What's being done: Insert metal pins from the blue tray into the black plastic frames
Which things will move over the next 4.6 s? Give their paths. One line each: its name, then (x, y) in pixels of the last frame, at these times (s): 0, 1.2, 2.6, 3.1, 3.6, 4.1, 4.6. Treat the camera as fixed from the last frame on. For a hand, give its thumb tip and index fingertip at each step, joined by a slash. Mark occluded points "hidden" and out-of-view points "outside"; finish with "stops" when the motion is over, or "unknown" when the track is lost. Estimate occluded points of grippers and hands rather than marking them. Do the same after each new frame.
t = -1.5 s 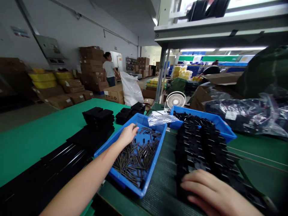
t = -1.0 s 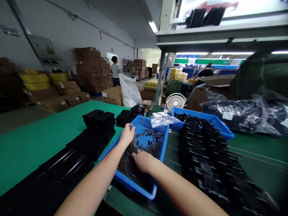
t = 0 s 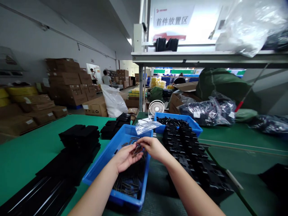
bunch of metal pins: (137, 150) (182, 172) (201, 203) (200, 197) (201, 205) (204, 204) (213, 207)
metal pin: hidden hidden hidden hidden (212, 195) (234, 181) hidden
left hand: (137, 144)/(139, 144) (187, 173)/(188, 181) (199, 187)/(204, 211) (204, 195)/outside (215, 203)/(209, 206) (223, 211)/(218, 211) (225, 205)/(218, 207)
right hand: (141, 144)/(136, 144) (192, 169)/(187, 168) (208, 195)/(209, 191) (210, 200)/(214, 197) (214, 196)/(221, 197) (240, 185)/(239, 183) (232, 212)/(224, 198)

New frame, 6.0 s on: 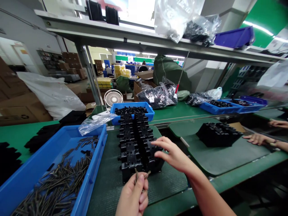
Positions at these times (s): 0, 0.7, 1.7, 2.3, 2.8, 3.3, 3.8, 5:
bunch of metal pins: (140, 176) (120, 147) (111, 143) (111, 142) (110, 141) (105, 145) (108, 141) (107, 144)
left hand: (144, 174)/(147, 177) (126, 148)/(127, 143) (118, 146)/(121, 141) unknown
right hand: (154, 155)/(150, 145) (155, 135)/(155, 137) (115, 139)/(115, 137) unknown

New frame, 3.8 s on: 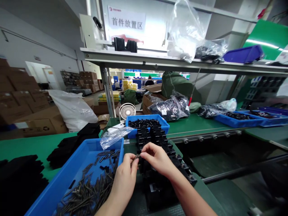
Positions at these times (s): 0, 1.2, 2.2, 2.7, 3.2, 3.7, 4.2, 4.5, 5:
bunch of metal pins: (136, 157) (135, 161) (136, 157) (139, 159) (139, 167) (140, 165) (142, 161) (142, 159) (135, 153)
metal pin: hidden (142, 158) (159, 184) hidden hidden hidden hidden hidden hidden
left hand: (139, 160)/(137, 160) (139, 158)/(139, 164) (141, 158)/(138, 159) (141, 159)/(140, 161) (143, 167)/(144, 165) (145, 165)/(145, 162) (143, 160)/(146, 162) (142, 159)/(145, 163) (137, 156)/(137, 159)
right hand: (141, 154)/(142, 154) (148, 160)/(148, 162) (165, 181)/(161, 179) (158, 186)/(155, 178) (145, 164)/(145, 163) (146, 160)/(145, 163) (145, 156)/(144, 156) (146, 157)/(145, 158) (146, 152)/(145, 152)

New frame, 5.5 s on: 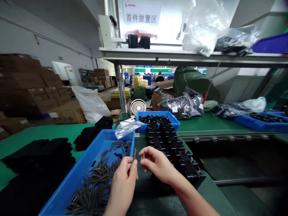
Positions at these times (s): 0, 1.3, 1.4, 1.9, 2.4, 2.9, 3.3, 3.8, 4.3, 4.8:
bunch of metal pins: (134, 156) (140, 171) (142, 171) (152, 174) (151, 176) (153, 176) (151, 177) (155, 186) (148, 181) (111, 178)
metal pin: hidden hidden hidden (171, 182) (163, 163) hidden hidden hidden hidden hidden
metal pin: hidden hidden hidden hidden hidden hidden hidden hidden (158, 184) (119, 180)
left hand: (136, 161)/(135, 165) (143, 170)/(142, 171) (146, 172)/(144, 170) (156, 175)/(155, 175) (156, 175)/(157, 183) (157, 174)/(159, 184) (156, 174)/(158, 178) (161, 183)/(159, 183) (151, 180)/(152, 176) (116, 178)/(116, 169)
right hand: (141, 162)/(140, 156) (148, 172)/(145, 161) (153, 175)/(149, 163) (166, 176)/(158, 162) (165, 157)/(164, 158) (161, 170)/(158, 157) (164, 149)/(164, 150) (162, 154)/(159, 148) (166, 185)/(165, 184) (122, 183)/(120, 182)

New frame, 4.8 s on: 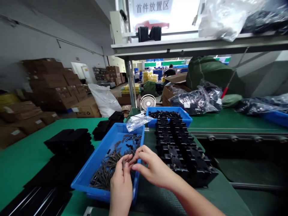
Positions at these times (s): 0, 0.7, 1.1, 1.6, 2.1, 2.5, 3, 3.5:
bunch of metal pins: (125, 163) (126, 161) (139, 150) (175, 148) (185, 138) (186, 137) (180, 135) (172, 149)
metal pin: (131, 165) (131, 157) (166, 149) (195, 138) hidden hidden hidden hidden
metal pin: hidden hidden hidden hidden hidden hidden (186, 136) (192, 144)
left hand: (129, 163)/(128, 156) (130, 163)/(129, 162) (140, 154)/(142, 152) (178, 150)/(175, 148) (187, 140)/(184, 140) (187, 134)/(185, 143) (180, 129)/(180, 143) (168, 147)/(171, 159)
right hand: (134, 167)/(132, 166) (131, 157)/(132, 161) (173, 144)/(170, 145) (199, 136)/(197, 137) (196, 139)/(193, 138) (195, 137)/(194, 137) (191, 137)/(190, 137) (200, 144)/(199, 145)

